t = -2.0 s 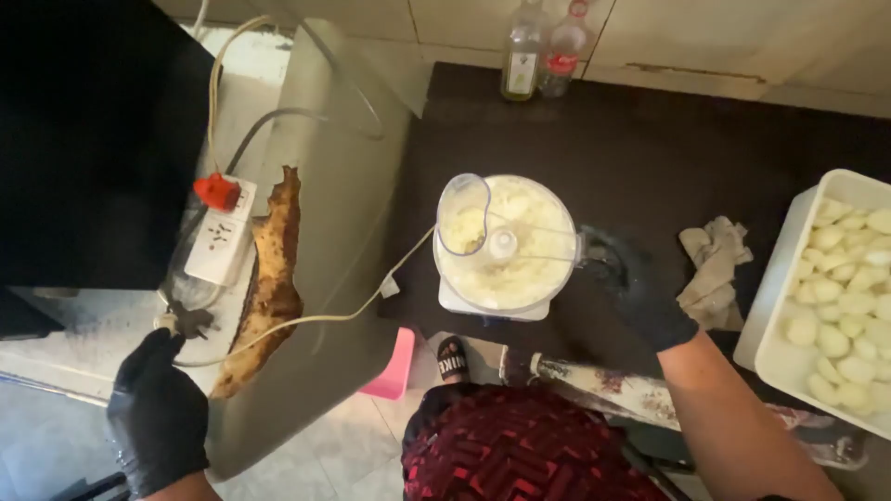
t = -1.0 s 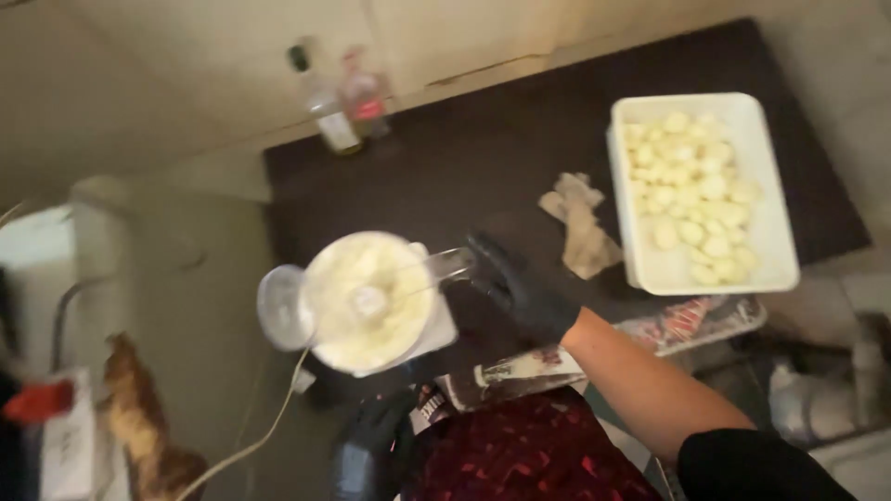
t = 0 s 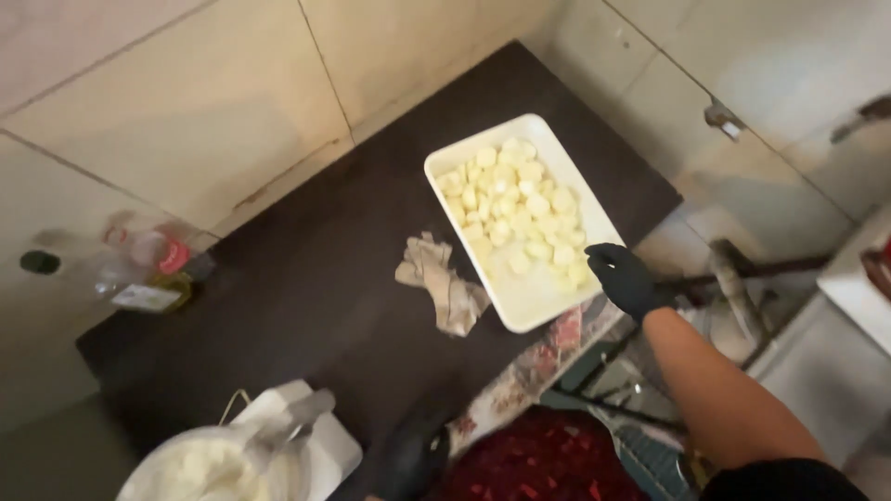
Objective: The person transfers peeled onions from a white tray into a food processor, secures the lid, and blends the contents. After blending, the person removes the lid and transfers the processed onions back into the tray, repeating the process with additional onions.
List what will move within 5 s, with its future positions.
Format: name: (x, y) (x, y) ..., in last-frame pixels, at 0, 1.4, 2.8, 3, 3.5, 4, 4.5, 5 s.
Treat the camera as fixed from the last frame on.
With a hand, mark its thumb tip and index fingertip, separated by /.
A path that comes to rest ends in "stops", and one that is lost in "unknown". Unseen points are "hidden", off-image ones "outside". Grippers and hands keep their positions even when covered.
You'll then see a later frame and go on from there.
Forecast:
white plastic tray: (526, 223) (507, 251) (498, 246) (502, 249) (502, 246) (504, 245) (503, 245) (508, 234)
pile of peeled onions: (518, 212) (505, 261) (501, 279) (504, 280) (508, 261) (509, 288) (515, 275) (513, 266)
left hand: (477, 474)/(491, 447) (481, 343)/(478, 340) (482, 345)/(479, 341) (481, 343)/(478, 340) (482, 346)/(481, 337) (484, 341)/(483, 334) (486, 329)/(482, 333) (496, 312)/(461, 292)
right hand: (587, 256)/(587, 249) (477, 209)/(472, 194) (480, 224)/(480, 217) (493, 239)/(481, 230) (516, 300)/(499, 277) (445, 238)/(442, 224) (476, 283)/(468, 272) (488, 317)/(466, 288)

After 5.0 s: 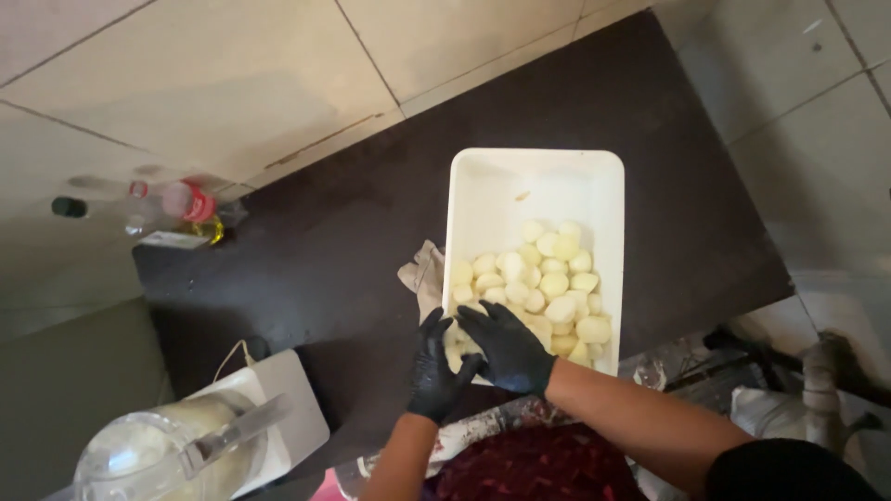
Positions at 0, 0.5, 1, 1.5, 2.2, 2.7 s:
pile of peeled onions: (530, 299) (529, 315) (526, 321) (525, 320) (525, 306) (524, 310)
left hand: (480, 356)/(450, 323) (497, 357)/(480, 316) (493, 353)/(480, 318) (490, 350)/(480, 321) (535, 401)/(524, 334) (520, 402)/(509, 337)
right hand: (469, 360)/(454, 323) (511, 252)/(524, 226) (491, 272)/(513, 253) (499, 286)/(503, 272) (532, 364)/(526, 338) (541, 369)/(534, 343)

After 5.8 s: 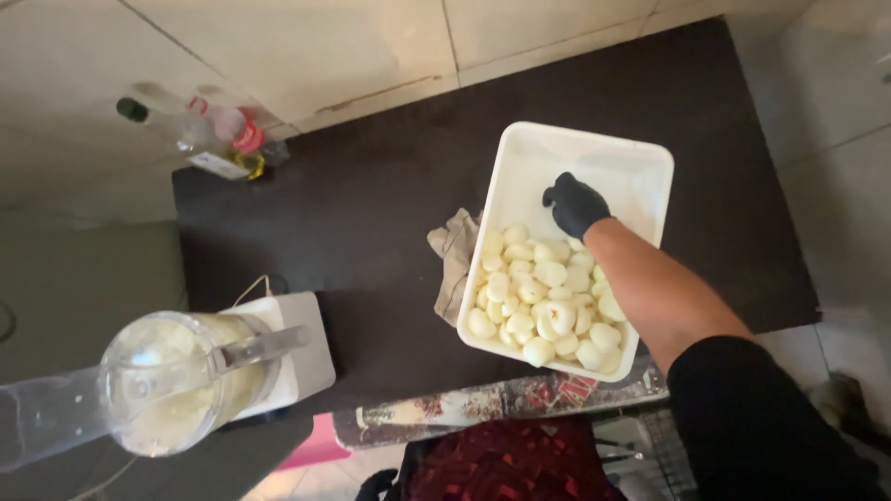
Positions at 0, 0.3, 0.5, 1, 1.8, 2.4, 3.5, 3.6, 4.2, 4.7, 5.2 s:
clear food processor lid with feed tube: (156, 383) (156, 383) (156, 383) (156, 383) (172, 367) (135, 389) (268, 366) (350, 328) (577, 185) (561, 196) (554, 184)
clear food processor bowl with handle: (199, 373) (199, 373) (199, 373) (199, 373) (229, 354) (188, 368) stops
right hand: (552, 207)/(547, 200) (513, 306)/(502, 296) (512, 318)/(492, 301) (527, 301)/(520, 290) (278, 347)/(296, 314) (222, 397)/(192, 343) (224, 453)/(223, 388) (301, 395)/(326, 342) (549, 211)/(579, 177) (556, 221)/(574, 191) (635, 156)/(581, 148)

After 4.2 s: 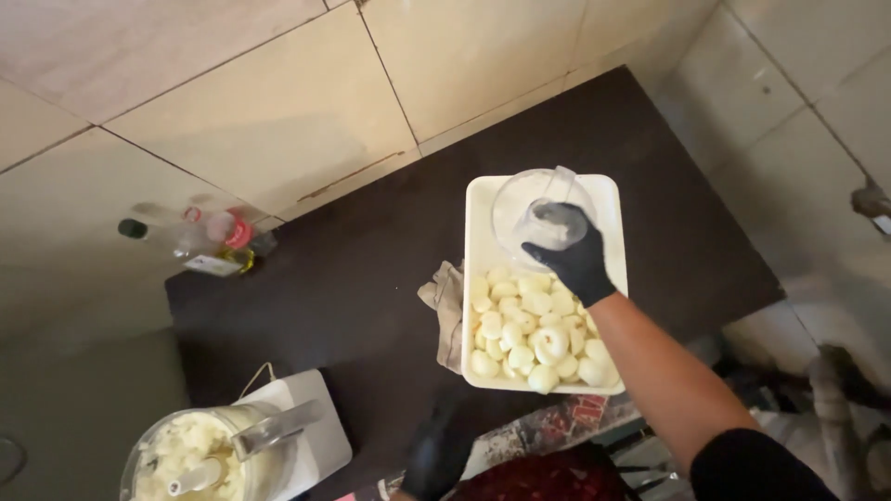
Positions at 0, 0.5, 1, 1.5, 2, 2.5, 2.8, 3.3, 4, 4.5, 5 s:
clear food processor lid with feed tube: (543, 218) (531, 237) (525, 227) (380, 306) (364, 303) stops
clear food processor bowl with handle: (205, 459) (205, 459) (205, 459) (205, 459) (205, 459) (208, 473) (204, 479) (173, 486) (144, 474) (208, 470) (335, 473)
food processor blade with white and yellow stem: (199, 476) (199, 476) (199, 476) (199, 476) (199, 476) (196, 485) (191, 492) (158, 500) (124, 492) (192, 488) (323, 480)
mass of chopped onion: (192, 456) (192, 456) (192, 456) (192, 456) (192, 456) (198, 485) (191, 491) (159, 498) (128, 488) (195, 488) (324, 485)
left hand: (469, 417)/(471, 388) (457, 439)/(444, 414) (454, 457)/(444, 434) outside outside (265, 489)/(236, 450) outside/(188, 482) outside/(204, 473) (266, 438)/(241, 429) (220, 481)/(211, 476) (214, 486)/(208, 458)
right hand: (524, 246)/(543, 211) (533, 255)/(543, 225) (584, 185)/(538, 187) (343, 330)/(344, 308) (338, 382)/(321, 344) (274, 456)/(301, 434) (271, 492)/(293, 453) (265, 482)/(280, 473) (260, 463)/(280, 474) (364, 482)/outside (444, 497)/outside

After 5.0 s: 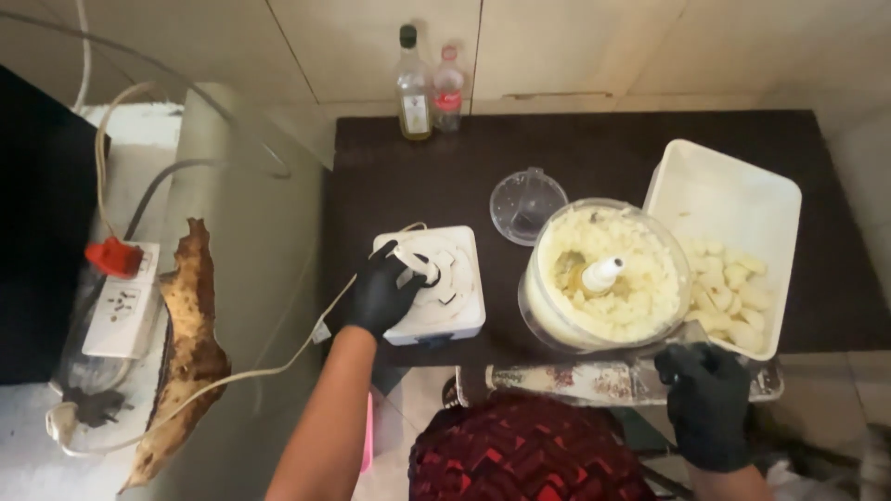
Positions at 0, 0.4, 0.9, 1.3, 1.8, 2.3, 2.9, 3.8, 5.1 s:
clear food processor bowl with handle: (604, 277) (589, 287) (609, 289) (680, 283) (829, 207) outside (890, 184) (890, 159) (762, 200)
food processor blade with white and yellow stem: (600, 276) (583, 285) (607, 288) (706, 250) (826, 203) (850, 172) (746, 166) (693, 187) (542, 295)
mass of chopped onion: (608, 277) (590, 286) (595, 295) (658, 299) (762, 230) (822, 203) (791, 222) (784, 200) (686, 211)
left hand: (420, 273)/(424, 247) (424, 276)/(413, 259) (555, 307)/(561, 283) (681, 293)/(659, 273) (799, 220)/(772, 203) (841, 179)/(786, 181) (712, 166)/(714, 190) (660, 203)/(667, 221) (531, 323)/(543, 340)
right hand: (670, 344)/(672, 362) (653, 356)/(657, 376) (643, 361)/(661, 348) (705, 354)/(724, 358) (827, 274)/(850, 290) outside outside (869, 195)/outside (681, 165)/(694, 156)

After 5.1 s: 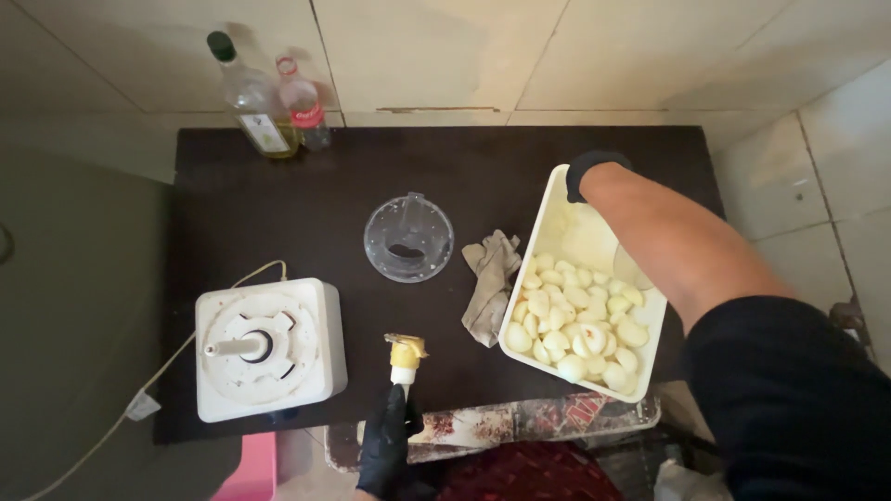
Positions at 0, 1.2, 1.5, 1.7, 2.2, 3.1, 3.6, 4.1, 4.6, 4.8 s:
clear food processor bowl with handle: (633, 250) (645, 217) (653, 221) (642, 223) (636, 217) (707, 258) (639, 301) (639, 302) (589, 302) (508, 289)
food processor blade with white and yellow stem: (404, 359) (409, 347) (410, 355) (410, 355) (413, 351) (447, 340) (635, 304) (683, 309) (582, 304) (500, 296)
left hand: (394, 389)/(410, 405) (398, 381)/(411, 404) (399, 385)/(416, 405) (398, 385)/(412, 406) (402, 382)/(415, 408) (433, 365)/(435, 383) (610, 319)/(597, 295) (634, 321)/(679, 299) (449, 385)/(453, 370) (365, 437)/(367, 417)
right hand: (563, 202)/(578, 190) (558, 237)/(577, 226) (560, 241)/(581, 232) (559, 236)/(577, 226) (553, 243)/(573, 233) (670, 227)/(691, 208) (743, 337)/(738, 330) (737, 345)/(741, 348) (690, 356)/(677, 363) (613, 336)/(628, 349)

